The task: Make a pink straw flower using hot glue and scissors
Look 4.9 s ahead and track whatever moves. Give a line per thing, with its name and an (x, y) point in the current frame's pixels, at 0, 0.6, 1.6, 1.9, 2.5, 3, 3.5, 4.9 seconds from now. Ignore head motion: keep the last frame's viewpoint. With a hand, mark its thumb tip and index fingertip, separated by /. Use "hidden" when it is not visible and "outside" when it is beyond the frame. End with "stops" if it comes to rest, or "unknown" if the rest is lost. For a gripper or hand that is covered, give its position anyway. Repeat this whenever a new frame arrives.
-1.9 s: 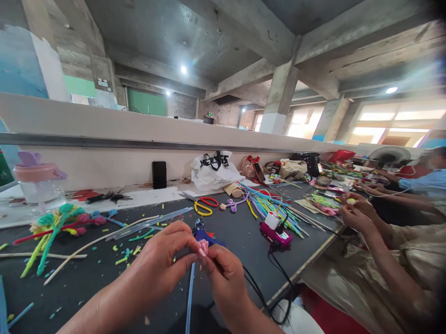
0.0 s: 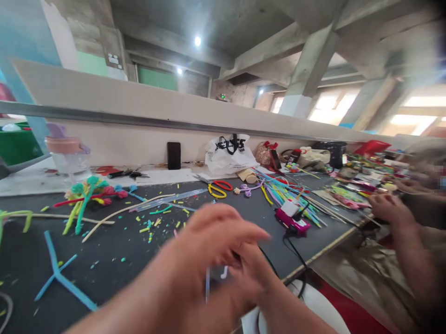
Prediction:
pink straw flower with stem: hidden (223, 226) (223, 225) (225, 224) (226, 221) (210, 230) (188, 220) (183, 215)
blue hot glue gun: (225, 217) (225, 217) (225, 217) (225, 217) (225, 217) (225, 217) (225, 217) (236, 219)
left hand: (215, 269)/(228, 237) (226, 231)/(231, 224) (219, 230)/(230, 229) (220, 227)/(227, 226) (219, 227)/(225, 223) (222, 239)/(224, 234) (193, 229)/(194, 224) (183, 224)/(188, 224)

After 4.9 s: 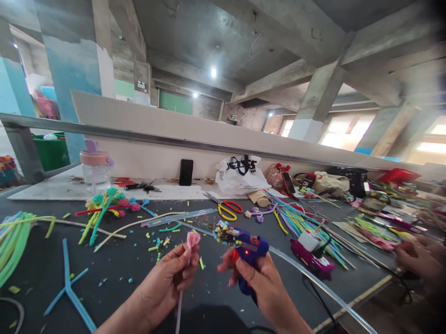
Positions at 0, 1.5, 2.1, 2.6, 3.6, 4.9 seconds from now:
pink straw flower with stem: (193, 239) (190, 236) (187, 234) (200, 246) (207, 261) (207, 261)
blue hot glue gun: (249, 250) (235, 260) (231, 235) (231, 237) (235, 241) (235, 241)
left hand: (193, 250)/(197, 250) (191, 244)/(192, 251) (187, 245)/(189, 250) (196, 257)/(200, 263) (203, 261)/(204, 280) (208, 269)/(210, 276)
right hand: (238, 258)/(233, 252) (230, 272)/(232, 250) (236, 248)/(233, 224) (232, 245)/(230, 223) (207, 269)/(210, 243) (208, 270)/(208, 243)

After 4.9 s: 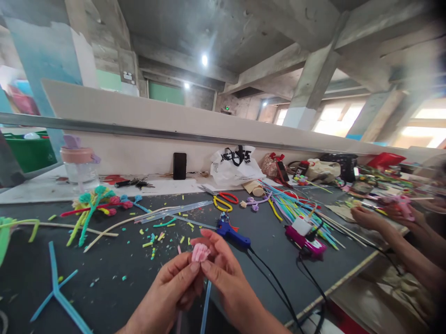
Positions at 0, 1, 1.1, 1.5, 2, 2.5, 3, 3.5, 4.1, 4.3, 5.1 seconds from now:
pink straw flower with stem: (201, 253) (206, 254) (204, 257) (208, 262) (198, 268) (198, 271) (196, 267) (206, 256) (218, 252) (225, 252) (222, 250)
left hand: (201, 261)/(204, 268) (200, 263)/(195, 274) (201, 265)/(197, 274) (202, 277)/(199, 281) (202, 277)/(201, 274) (202, 278)/(203, 272) (201, 266)/(204, 267) (199, 263)/(199, 252) (183, 241)/(176, 264) (187, 242)/(182, 261) (194, 253)/(192, 251)
right hand: (202, 263)/(202, 236) (203, 260)/(196, 267) (201, 263)/(195, 272) (206, 269)/(196, 281) (199, 275)/(200, 296) (199, 280)/(186, 298) (203, 271)/(202, 299) (212, 248)/(211, 269) (219, 248)/(220, 263) (223, 246)/(221, 264) (220, 244)/(225, 264)

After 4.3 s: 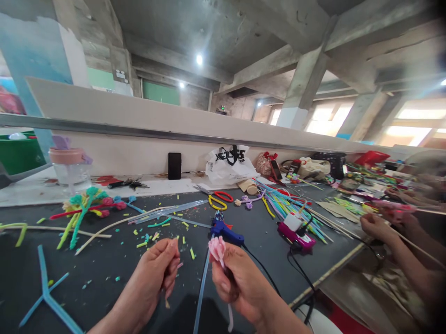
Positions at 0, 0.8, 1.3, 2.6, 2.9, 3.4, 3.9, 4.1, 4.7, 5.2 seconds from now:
pink straw flower with stem: (217, 248) (215, 246) (198, 249) (196, 257) (195, 257) (194, 256) (198, 258) (203, 252) (191, 257) (192, 252)
left hand: (181, 239)/(176, 259) (188, 251)/(185, 249) (199, 265)/(199, 250) (198, 261)/(198, 252) (199, 264)/(199, 252) (198, 260)/(201, 258) (199, 276)/(200, 251) (197, 270)/(198, 248) (197, 265)/(199, 256) (192, 264)/(197, 267)
right hand: (215, 242)/(213, 260) (213, 241)/(218, 260) (204, 254)/(201, 258) (198, 257)/(199, 280) (197, 258)/(196, 282) (196, 261)/(188, 286) (202, 264)/(196, 274) (212, 247)/(206, 270) (195, 269)/(200, 271) (219, 242)/(215, 259)

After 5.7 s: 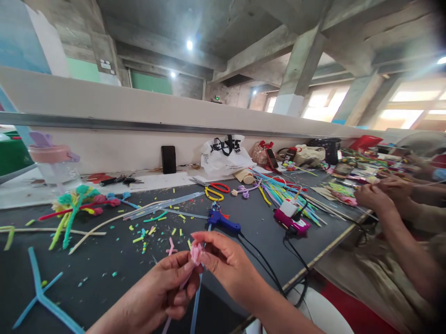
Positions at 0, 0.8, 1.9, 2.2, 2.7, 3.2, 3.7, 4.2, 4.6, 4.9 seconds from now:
pink straw flower with stem: (197, 253) (197, 252) (198, 248) (197, 248) (198, 249) (200, 255) (201, 261) (196, 255) (168, 248) (177, 259)
left hand: (196, 260)/(200, 267) (195, 258)/(198, 255) (193, 248)/(193, 256) (194, 250)/(194, 256) (195, 251)/(190, 272) (192, 251)/(198, 277) (195, 257)/(203, 283) (194, 257)/(195, 278) (163, 254)/(170, 258) (163, 269)/(172, 263)
right hand: (198, 253)/(192, 238) (195, 247)/(194, 248) (201, 251)/(195, 246) (201, 255)/(192, 242) (202, 256)/(191, 236) (203, 260)/(191, 239) (208, 268)/(194, 237) (213, 259)/(208, 224) (209, 251)/(201, 254) (194, 266)/(189, 268)

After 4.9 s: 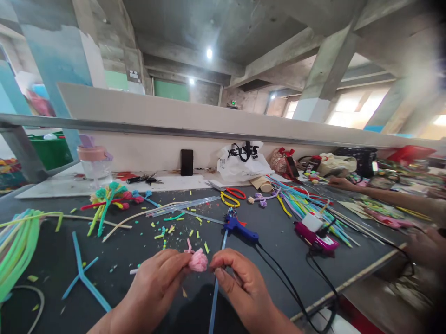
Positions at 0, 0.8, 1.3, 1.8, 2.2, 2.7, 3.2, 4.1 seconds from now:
pink straw flower with stem: (198, 262) (199, 267) (205, 282) (205, 288) (197, 255) (191, 243) (178, 231) (173, 243)
left hand: (185, 270)/(194, 265) (179, 278)/(194, 266) (185, 288)/(201, 275) (186, 294)/(200, 284) (185, 268)/(189, 267) (179, 268)/(189, 262) (163, 252)/(169, 248) (164, 250)/(169, 245)
right hand: (217, 271)/(211, 272) (229, 265)/(236, 290) (216, 268)/(209, 265) (217, 274)/(210, 274) (200, 271)/(198, 269) (187, 255)/(187, 253) (179, 238)/(180, 242) (172, 252)/(177, 262)

